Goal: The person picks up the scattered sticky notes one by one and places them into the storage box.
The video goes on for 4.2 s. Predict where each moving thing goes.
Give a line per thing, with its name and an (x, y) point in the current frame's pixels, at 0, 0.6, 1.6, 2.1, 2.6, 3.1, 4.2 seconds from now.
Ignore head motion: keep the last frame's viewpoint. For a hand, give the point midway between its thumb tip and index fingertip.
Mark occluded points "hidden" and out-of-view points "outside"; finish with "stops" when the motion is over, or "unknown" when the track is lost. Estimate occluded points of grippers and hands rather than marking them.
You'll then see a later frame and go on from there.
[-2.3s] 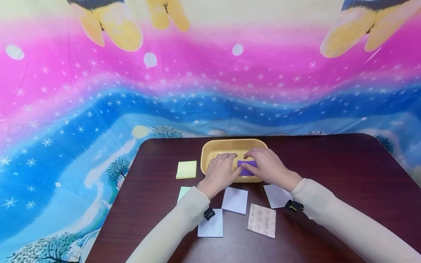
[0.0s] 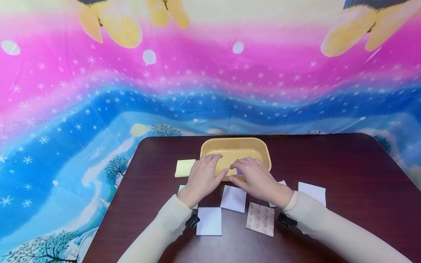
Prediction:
left hand: (226, 163) (220, 164) (211, 164) (204, 163) (199, 164) (195, 163) (190, 163)
right hand: (232, 174) (227, 176) (221, 177) (218, 179) (215, 179) (211, 179) (205, 181)

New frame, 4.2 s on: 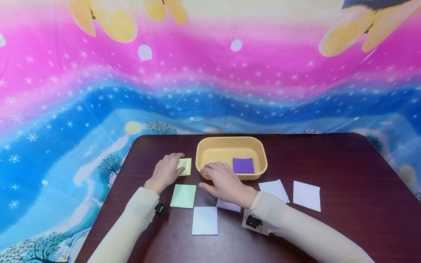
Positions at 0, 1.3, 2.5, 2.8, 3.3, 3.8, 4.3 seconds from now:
yellow sticky note pad: (183, 167) (183, 167) (180, 167) (179, 168) (178, 167) (176, 167) (173, 166)
left hand: (186, 162) (184, 164) (181, 165) (179, 163) (178, 162) (176, 162) (172, 161)

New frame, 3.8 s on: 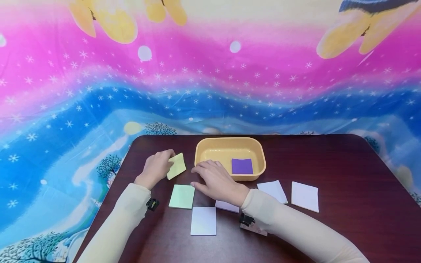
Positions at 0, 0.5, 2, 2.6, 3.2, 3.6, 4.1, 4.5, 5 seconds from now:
yellow sticky note pad: (175, 167) (172, 166) (172, 165) (175, 164) (178, 162) (182, 161) (187, 160) (192, 159) (197, 158)
left hand: (175, 162) (171, 161) (171, 161) (173, 159) (176, 157) (181, 156) (187, 155) (190, 155) (196, 153)
right hand: (193, 178) (193, 178) (194, 177) (196, 176) (200, 175) (203, 174) (205, 172) (207, 173) (210, 172)

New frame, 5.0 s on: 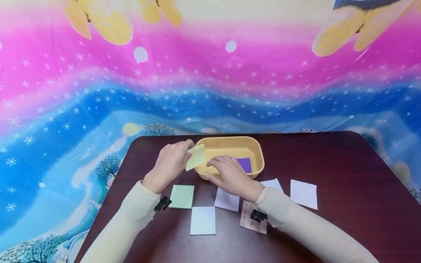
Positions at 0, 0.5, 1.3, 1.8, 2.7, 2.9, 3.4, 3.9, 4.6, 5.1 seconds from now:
yellow sticky note pad: (195, 158) (200, 157) (206, 157) (208, 159) (212, 161) (212, 162) (213, 163) (214, 165) stops
left hand: (194, 153) (199, 152) (204, 151) (208, 153) (213, 156) (214, 156) (216, 157) (217, 158) stops
right hand: (208, 171) (212, 169) (218, 168) (219, 168) (224, 166) stops

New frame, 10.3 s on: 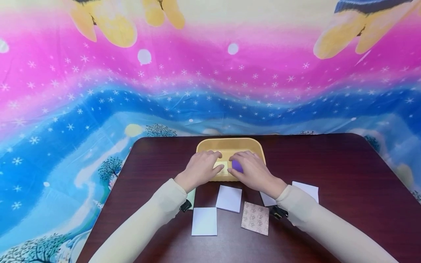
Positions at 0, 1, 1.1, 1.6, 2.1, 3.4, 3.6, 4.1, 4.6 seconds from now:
left hand: (224, 162) (229, 166) (229, 167) (231, 168) (233, 170) (239, 172) (240, 174) (244, 176) (249, 177)
right hand: (231, 165) (233, 166) (234, 166) (237, 167) (239, 167) (246, 170) (248, 170) (254, 172) (261, 173)

